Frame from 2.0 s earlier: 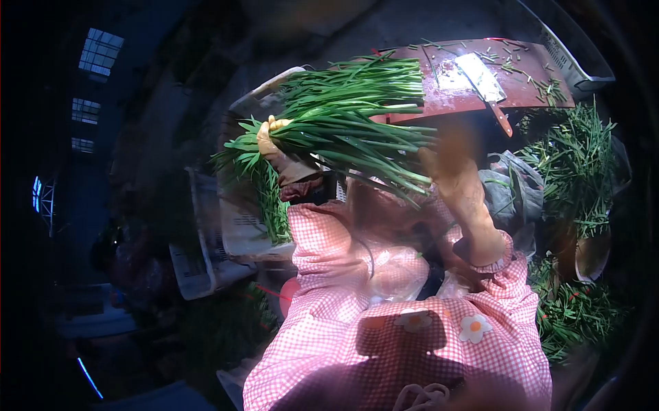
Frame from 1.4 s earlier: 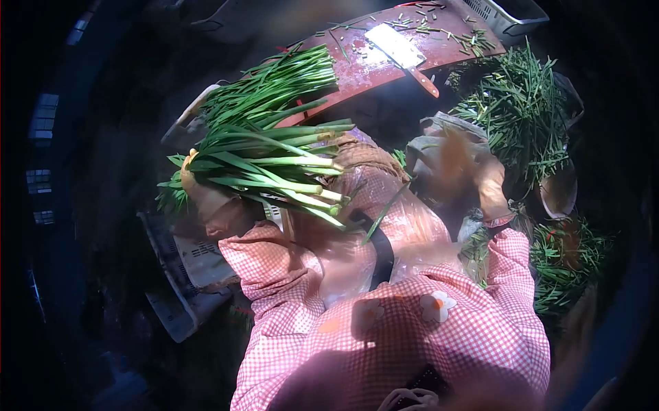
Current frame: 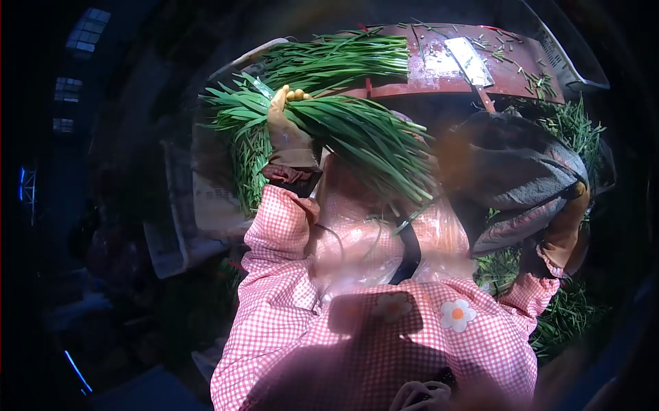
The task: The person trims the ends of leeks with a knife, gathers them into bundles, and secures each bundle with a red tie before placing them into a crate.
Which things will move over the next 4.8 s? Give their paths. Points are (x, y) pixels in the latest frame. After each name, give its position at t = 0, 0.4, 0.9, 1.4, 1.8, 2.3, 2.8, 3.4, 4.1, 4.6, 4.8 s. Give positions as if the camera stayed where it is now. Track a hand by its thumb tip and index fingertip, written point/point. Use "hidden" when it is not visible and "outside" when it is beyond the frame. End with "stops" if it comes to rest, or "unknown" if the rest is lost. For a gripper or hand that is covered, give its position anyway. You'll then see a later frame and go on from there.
bunch of green leeks: (335, 123) (324, 135) (331, 139) (329, 138) (323, 131) (326, 130) (314, 120) (305, 137) stops
grey woven cloth: (520, 180) (459, 149) (463, 192) (452, 176) (431, 175) (477, 192) (481, 161) (448, 158) (444, 166) (419, 155) (446, 163)
left hand: (277, 91)/(287, 89) (282, 114)/(291, 111) (284, 112)/(289, 109) (289, 113)/(293, 115) (298, 117)/(298, 114) (273, 99)/(279, 103) (253, 99)/(260, 98) (248, 118)/(258, 120) (252, 121)/(259, 123) stops
right hand: (581, 175)/(563, 155) (406, 173)/(408, 146) (463, 183)/(469, 172) (424, 187)/(423, 172) (390, 179)/(382, 158) (492, 184)/(492, 173) (492, 150)/(485, 138) (412, 179)/(410, 165) (425, 186)/(431, 173) (394, 177)/(388, 159) (434, 172)/(439, 167)

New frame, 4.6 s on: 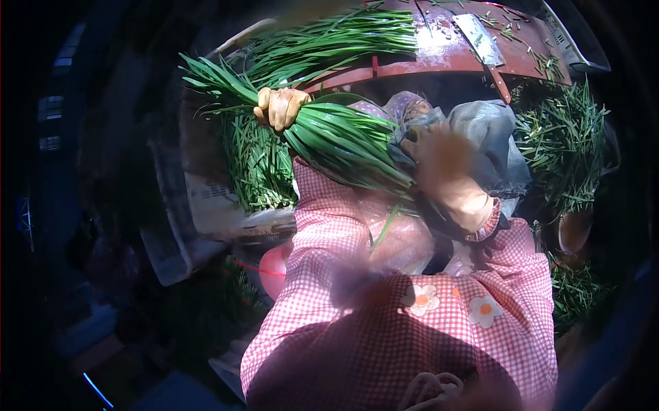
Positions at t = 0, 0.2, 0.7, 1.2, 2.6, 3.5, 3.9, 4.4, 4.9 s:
bunch of green leeks: (314, 128) (315, 129) (304, 130) (301, 133) (306, 131) (302, 113) (318, 98) (325, 95) (322, 93)
grey woven cloth: (482, 154) (483, 153) (528, 205) stops
left hand: (254, 111)/(264, 113) (252, 113)/(262, 114) (226, 122)/(236, 121) (222, 123)/(229, 123) (219, 115)/(226, 116) (228, 96)/(237, 106) (245, 80)/(248, 78) (256, 63)/(266, 57) (255, 62)/(266, 60)
right hand: (419, 164)/(412, 145) (455, 156)/(457, 150) (466, 162)/(463, 143) (414, 154)/(414, 149) (476, 134)/(475, 124) (496, 139)/(494, 138) (516, 118)/(513, 107) (444, 108)/(449, 83) (498, 115)/(503, 92)

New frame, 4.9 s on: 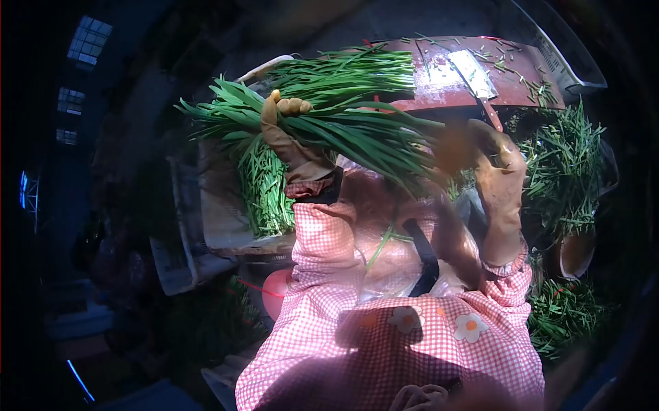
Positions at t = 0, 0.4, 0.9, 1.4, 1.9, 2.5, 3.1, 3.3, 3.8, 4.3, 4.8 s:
bunch of green leeks: (321, 126) (320, 125) (331, 127) (341, 127) (345, 139) (351, 156) (354, 157) (349, 144) (342, 145) (364, 162) (360, 152)
grey woven cloth: (474, 211) (474, 211) (474, 211) (474, 211) (474, 211) (487, 215) (456, 158) (429, 175) (371, 155) (434, 174) (497, 169)
left hand: (269, 98)/(278, 97) (273, 96)/(283, 96) (275, 100)/(282, 95) (273, 113)/(280, 112) (290, 121)/(300, 119) (309, 132)/(319, 135) (339, 132)/(343, 131) (340, 130)/(345, 129) (351, 149)/(350, 132) (348, 133)/(352, 130) (317, 139)/(323, 135)
right hand: (473, 140)/(477, 119) (410, 143)/(418, 118) (470, 135)/(470, 123) (462, 179)/(461, 158) (466, 159)/(460, 159) (499, 228)/(509, 221) (489, 206)/(496, 158) (397, 215)/(380, 202) (363, 142)/(351, 136) (415, 195)/(401, 183) (541, 175)/(537, 148)

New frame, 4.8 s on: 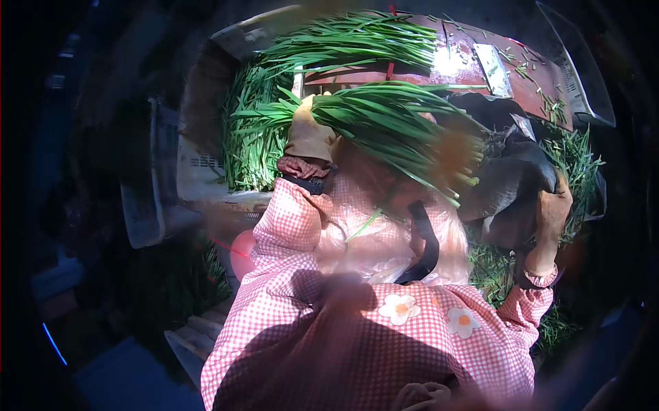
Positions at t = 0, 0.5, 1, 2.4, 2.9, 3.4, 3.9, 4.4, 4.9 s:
bunch of green leeks: (366, 118) (345, 111) (333, 109) (280, 141) (287, 130) (317, 113) (386, 154) (374, 154) (437, 125)
grey woven cloth: (505, 170) (536, 148) (482, 138) (485, 217) stops
left hand: (321, 94)/(329, 92) (281, 60)/(290, 69) (272, 76)/(278, 80) (215, 123)/(220, 121) (219, 108)/(225, 92) (197, 63)/(201, 35) (166, 61)/(172, 29) (445, 183)/(456, 142) (428, 160)/(449, 136)
right hand: (546, 189)/(548, 162) (571, 177)/(582, 144) (454, 171)/(453, 141) (351, 211)/(348, 181) (357, 213)/(343, 174) (432, 198)/(425, 168) (500, 177)/(496, 170) (493, 171)/(483, 161) (512, 172)/(507, 134)

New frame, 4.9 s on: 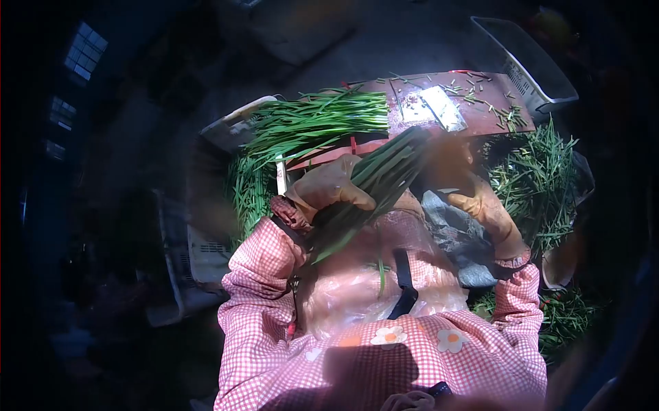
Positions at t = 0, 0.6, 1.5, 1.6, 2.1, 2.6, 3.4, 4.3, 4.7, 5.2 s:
bunch of green leeks: (379, 180) (390, 195) (372, 182) (373, 179) (369, 174) (390, 180) (462, 36) (366, 67) (322, 127) (309, 136)
left hand: (374, 208)/(390, 185) (396, 221)/(388, 173) (368, 212)/(374, 183) (368, 207)/(371, 181) (410, 234)/(412, 228) (429, 255)/(432, 249) (461, 77)/(459, 52) (378, 61)/(376, 54) (295, 100)/(309, 91) (276, 118)/(282, 124)
right hand: (453, 194)/(447, 164) (402, 163)/(402, 151) (473, 148)/(465, 138) (471, 155)/(467, 150) (420, 161)/(383, 185) (410, 213)/(384, 196) (436, 42)/(436, 32) (439, 48)/(440, 38) (463, 158)/(460, 156) (391, 169)/(394, 148)

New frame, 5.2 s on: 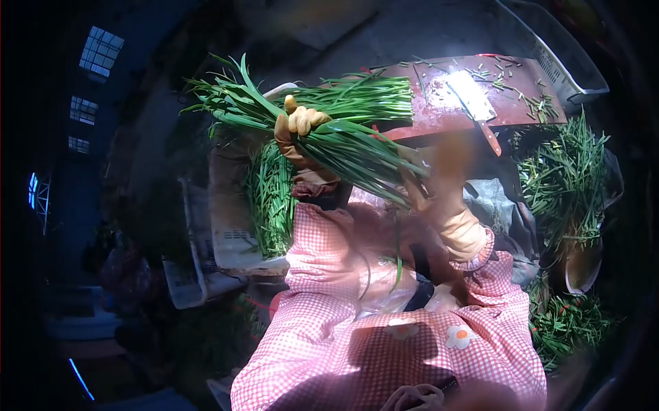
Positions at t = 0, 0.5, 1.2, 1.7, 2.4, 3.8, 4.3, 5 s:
bunch of green leeks: (317, 134) (309, 163) (301, 167) (312, 168) (352, 160) (345, 143) (330, 163) (300, 188)
grey woven cloth: (496, 221) (496, 221) (496, 221) (483, 220) (502, 195) (458, 189) (497, 222) (478, 228)
left hand: (281, 117)/(288, 123) (263, 138)/(267, 119) (258, 159)/(259, 136) (256, 132)/(262, 118) (325, 125)/(335, 112) (354, 133)/(359, 139) (305, 134)/(305, 145) (259, 173)/(260, 164)
right hand: (405, 171)/(408, 148) (484, 216)/(491, 213) (437, 204)/(436, 200) (483, 220)/(493, 214) (545, 206)/(539, 195) (454, 226)/(452, 222) (508, 248)/(507, 242) (401, 254)/(400, 255)

